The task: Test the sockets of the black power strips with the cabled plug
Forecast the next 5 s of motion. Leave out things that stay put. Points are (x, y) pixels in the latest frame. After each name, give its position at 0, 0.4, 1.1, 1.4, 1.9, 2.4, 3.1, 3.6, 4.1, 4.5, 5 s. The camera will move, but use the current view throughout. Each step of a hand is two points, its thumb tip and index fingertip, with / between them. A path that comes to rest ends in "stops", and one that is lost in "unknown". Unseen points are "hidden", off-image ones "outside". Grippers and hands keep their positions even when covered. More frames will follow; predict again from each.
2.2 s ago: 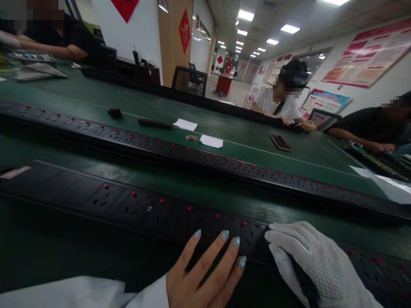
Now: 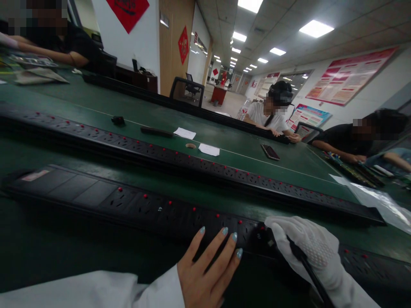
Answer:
black plug with cable: (270, 240) (271, 236) (281, 237) (287, 238) (250, 235) (249, 232) (247, 231) (245, 233) (242, 235) stops
left hand: (230, 279)/(242, 256) (234, 262)/(242, 251) (237, 254)/(243, 250) (231, 273)/(241, 253) (232, 275)/(242, 255) (233, 270)/(243, 255) (232, 273)/(242, 255) (233, 274)/(242, 254) (234, 282)/(242, 255) stops

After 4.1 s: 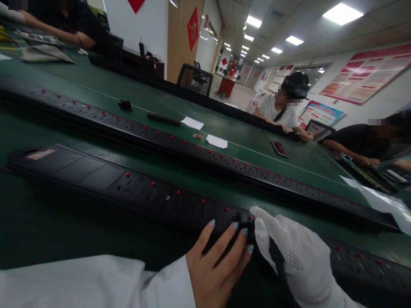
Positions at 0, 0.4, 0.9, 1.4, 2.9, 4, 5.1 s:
right hand: (263, 222)/(257, 209) (260, 225)/(255, 211) (260, 225)/(256, 212) (260, 226)/(255, 213) (252, 228)/(255, 215) stops

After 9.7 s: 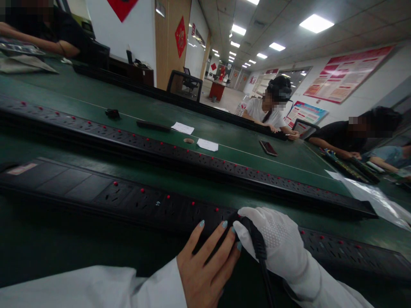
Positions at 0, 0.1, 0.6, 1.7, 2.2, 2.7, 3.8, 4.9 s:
black plug with cable: (239, 223) (239, 223) (239, 223) (239, 223) (239, 223) (241, 224) (243, 221) (218, 218)
long black power strip with red buttons: (206, 217) (206, 217) (206, 217) (207, 218) (207, 218) (207, 218) (207, 217) (188, 210)
left hand: (227, 273)/(241, 251) (228, 275)/(241, 251) (230, 274)/(241, 249) (232, 278)/(241, 249) (231, 278)/(241, 250) (228, 273)/(241, 249) (221, 265)/(231, 240) (224, 272)/(225, 243)
right hand: (240, 224)/(242, 213) (240, 224)/(242, 213) (240, 224)/(242, 212) (240, 223)/(241, 211) (241, 224)/(242, 212) (242, 220)/(243, 213) (241, 212)/(236, 208) (213, 217)/(220, 210)

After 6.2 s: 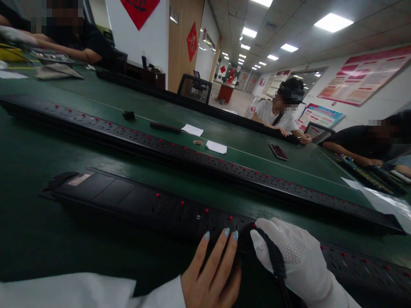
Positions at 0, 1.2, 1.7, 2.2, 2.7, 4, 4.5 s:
left hand: (236, 267)/(238, 262) (235, 274)/(243, 263) stops

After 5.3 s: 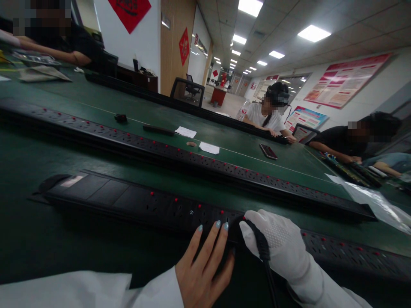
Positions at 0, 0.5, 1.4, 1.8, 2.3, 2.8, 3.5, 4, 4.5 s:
left hand: (230, 266)/(234, 251) (229, 265)/(234, 250) (228, 264)/(233, 250) (226, 264)/(233, 251) (227, 263)/(233, 251) (227, 264)/(231, 251) (227, 272)/(237, 242) (227, 279)/(240, 243) (226, 265)/(238, 238)

